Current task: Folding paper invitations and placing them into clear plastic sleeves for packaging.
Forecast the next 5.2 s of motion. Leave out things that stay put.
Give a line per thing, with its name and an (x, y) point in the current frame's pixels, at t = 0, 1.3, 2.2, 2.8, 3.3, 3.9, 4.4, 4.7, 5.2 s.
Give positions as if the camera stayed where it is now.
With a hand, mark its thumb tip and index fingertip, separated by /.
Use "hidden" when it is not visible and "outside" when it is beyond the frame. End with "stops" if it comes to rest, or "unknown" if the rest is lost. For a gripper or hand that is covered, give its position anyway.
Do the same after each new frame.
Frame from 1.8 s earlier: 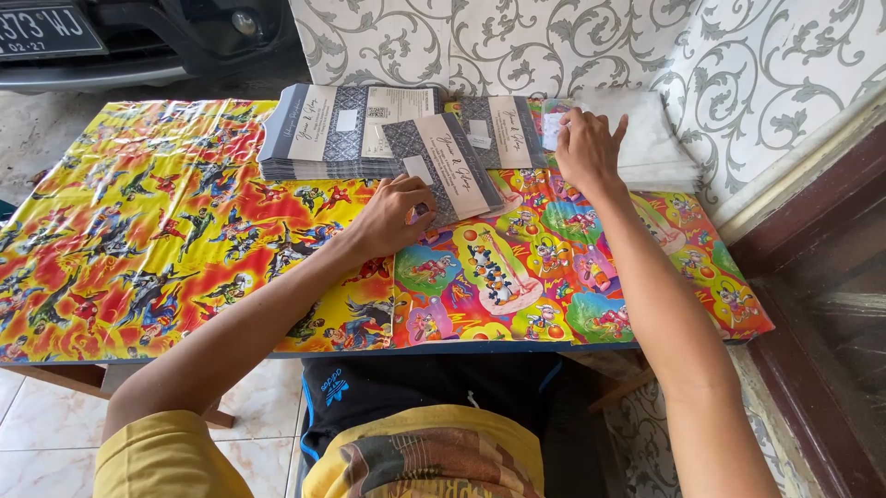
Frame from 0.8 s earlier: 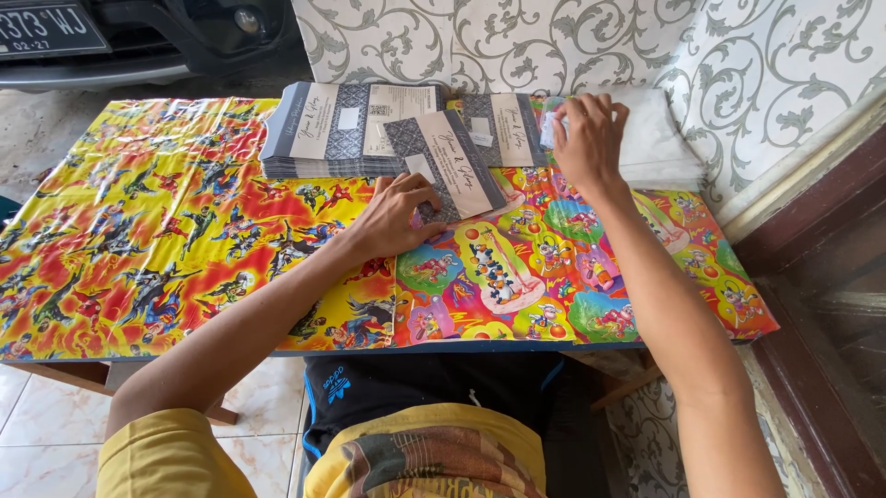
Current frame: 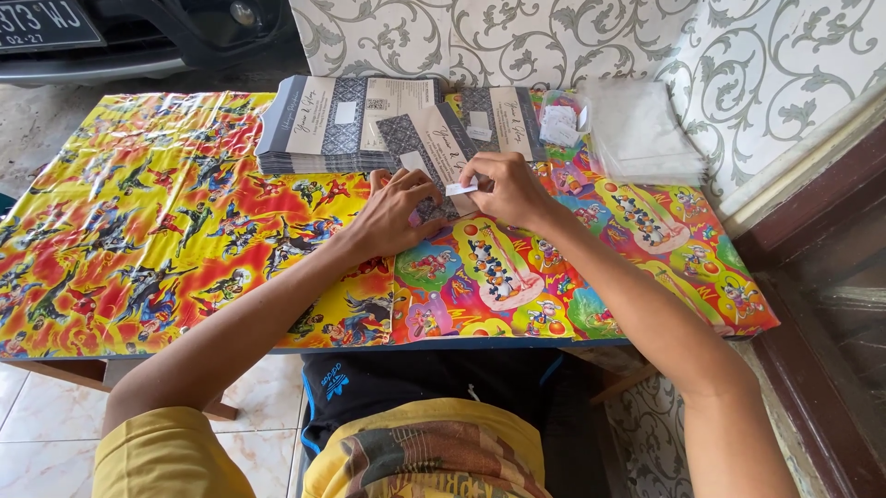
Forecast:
small white name label: (461, 188) (446, 202) (446, 198) (441, 186) stops
left hand: (447, 222)/(437, 206) (435, 197)/(431, 197) (438, 208)/(435, 203) (437, 206)/(435, 201) (444, 201)/(435, 201) (439, 214)/(435, 219) (438, 217)/(432, 215) (432, 214)/(428, 212) (430, 215)/(426, 210)
right hand: (466, 188)/(465, 188) (456, 217)/(460, 218) (446, 220)/(464, 226) (446, 223)/(457, 227) (468, 225)/(459, 205) (466, 216)/(471, 217) (464, 214)/(482, 218) (464, 210)/(481, 217) (468, 212)/(474, 209)

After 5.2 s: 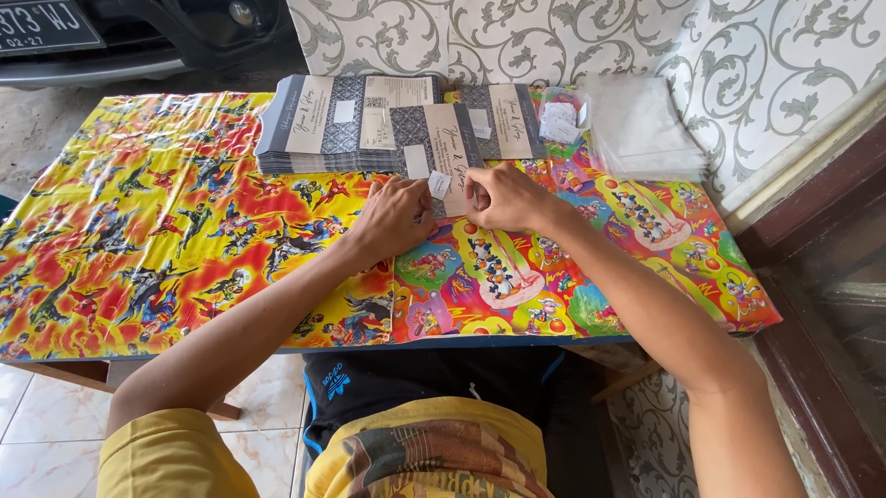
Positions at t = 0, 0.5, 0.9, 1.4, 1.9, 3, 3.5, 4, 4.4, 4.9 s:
folded invitation in clear plastic sleeve: (438, 160) (437, 159) (435, 159) (435, 158) (434, 159) (435, 156) (416, 125) (405, 121) (409, 133) (412, 132)
small white name label: (439, 184) (438, 181) (436, 183) (438, 183) (438, 184) (432, 178) (428, 142) (434, 165) (437, 173) (433, 172)
left hand: (429, 214)/(425, 209) (416, 219)/(431, 213) (417, 220)/(427, 214) (422, 219)/(425, 218) (417, 214)/(417, 215) (399, 182)/(393, 172) (398, 159)/(390, 161) (440, 195)/(428, 199) (434, 204)/(437, 204) (430, 188)/(413, 188)
right hand: (468, 211)/(474, 207) (464, 207)/(473, 201) (490, 201)/(479, 201) (446, 207)/(452, 215) (485, 199)/(492, 212) (488, 166)/(491, 174) (479, 146)/(485, 143) (484, 128)/(481, 136) (481, 135)/(475, 154) (510, 122)/(497, 132)

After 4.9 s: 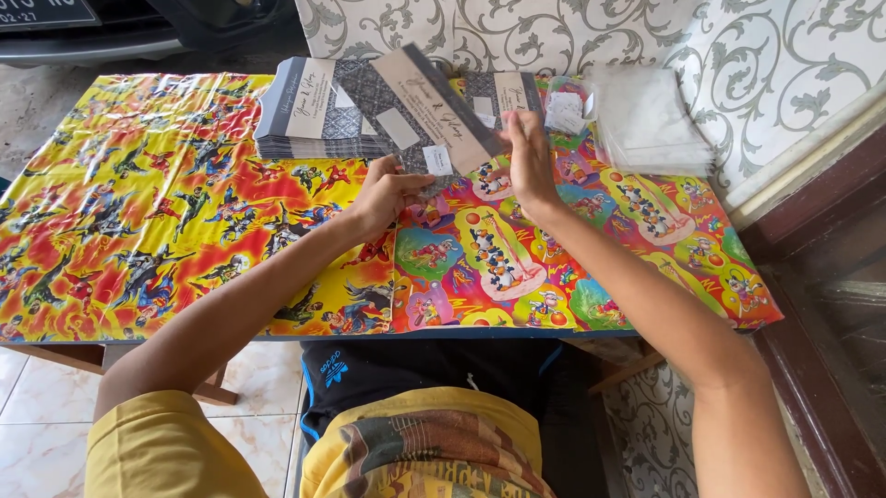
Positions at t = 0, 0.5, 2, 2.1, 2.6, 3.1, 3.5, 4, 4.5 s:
folded invitation in clear plastic sleeve: (417, 118) (416, 127) (502, 108) (502, 109) (502, 108) (499, 108) (506, 104) (510, 94) (510, 94)
small white name label: (438, 159) (433, 161) (499, 131) stops
left hand: (434, 175)/(416, 175) (430, 176)/(415, 174) (431, 194)/(428, 191) (431, 193)/(428, 193) (424, 173)/(429, 163) (426, 165)/(415, 174) (404, 132)/(411, 149) (411, 134)/(415, 111) (402, 147)/(416, 114)
right hand: (518, 110)/(504, 120) (462, 171)/(450, 174) (515, 153)/(517, 151) (517, 150)/(516, 152) (517, 153)/(516, 152) (504, 147)/(506, 144) (510, 131)/(501, 130) (474, 154)/(507, 167) (484, 152)/(496, 161)

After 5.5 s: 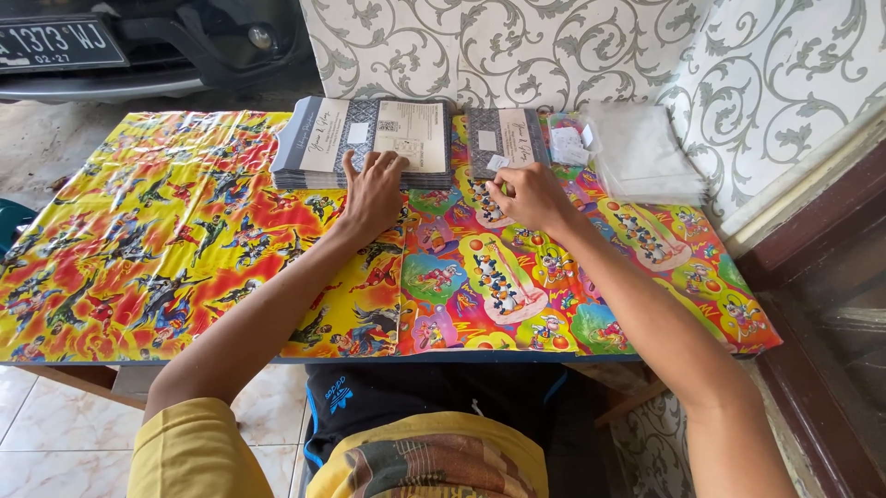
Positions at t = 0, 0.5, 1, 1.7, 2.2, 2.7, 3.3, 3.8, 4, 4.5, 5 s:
grey and cream paper invitation: (363, 136) (364, 135) (367, 143) (483, 154) (485, 167) (487, 164) (427, 131) (442, 153) (444, 153) (443, 151) (470, 132)
left hand: (383, 188)/(407, 164) (385, 172)/(401, 161) (406, 169)/(417, 172) (440, 205)/(437, 219) (439, 202)/(446, 205) (420, 214)/(426, 148) (374, 136)/(363, 146) (393, 157)/(382, 154) (397, 156)/(369, 150) (398, 158)/(384, 152) (435, 171)/(430, 181)
right hand: (490, 187)/(494, 193) (489, 186)/(494, 193) (490, 173)/(489, 163) (557, 123)/(546, 129) (521, 181)/(517, 147) (511, 174)/(511, 144) (578, 109)/(563, 113) (462, 190)/(459, 192) (464, 196)/(463, 189) (472, 177)/(458, 179) (491, 165)/(487, 167)

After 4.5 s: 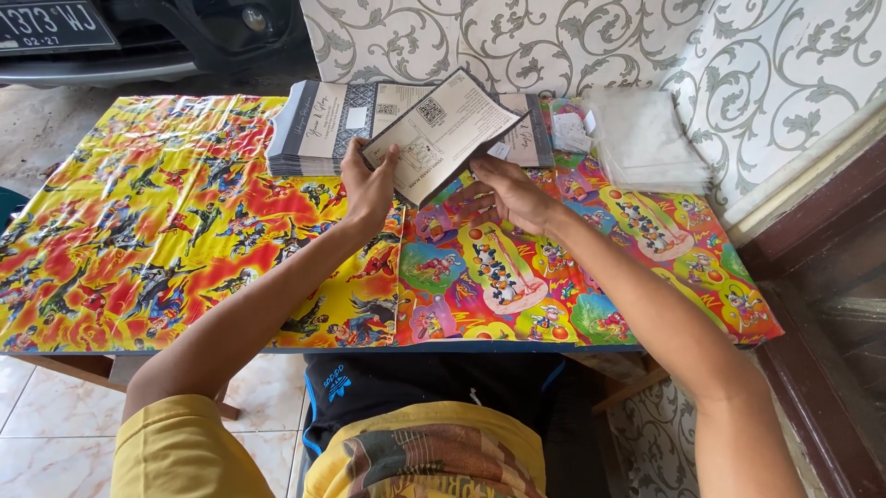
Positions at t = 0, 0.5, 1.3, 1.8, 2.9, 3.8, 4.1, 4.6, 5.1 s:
grey and cream paper invitation: (442, 137) (469, 117) (471, 122) (463, 124) (467, 185) (452, 191) (453, 179) (472, 170) (471, 171)
left hand: (395, 144)/(381, 139) (433, 159)/(427, 169) (445, 175)/(445, 193) (439, 172)/(439, 191) (442, 164)/(442, 193) (408, 146)/(413, 170) (404, 140)/(421, 173) (441, 167)/(429, 205) (438, 166)/(431, 198)
right hand: (471, 164)/(457, 166) (490, 152)/(486, 154) (500, 137)/(473, 170) (546, 109)/(520, 125) (498, 136)/(501, 171) (471, 176)/(485, 203) (480, 155)/(489, 182) (489, 149)/(512, 162) (490, 148)/(513, 163)

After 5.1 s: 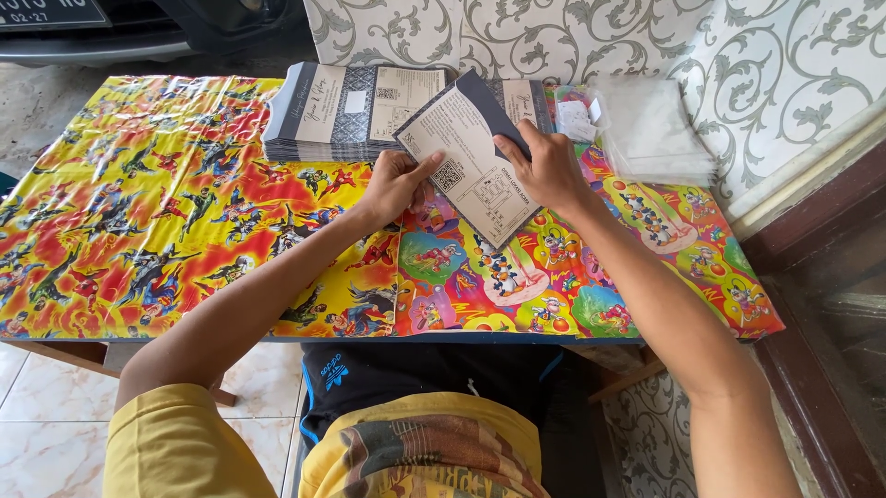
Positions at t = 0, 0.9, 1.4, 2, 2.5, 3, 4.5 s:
left hand: (440, 154)/(433, 187) (407, 134)/(434, 166) (401, 130)/(428, 156) (400, 131)/(425, 156) (405, 133)/(430, 162) (439, 159)/(430, 197) (462, 195)/(443, 209)

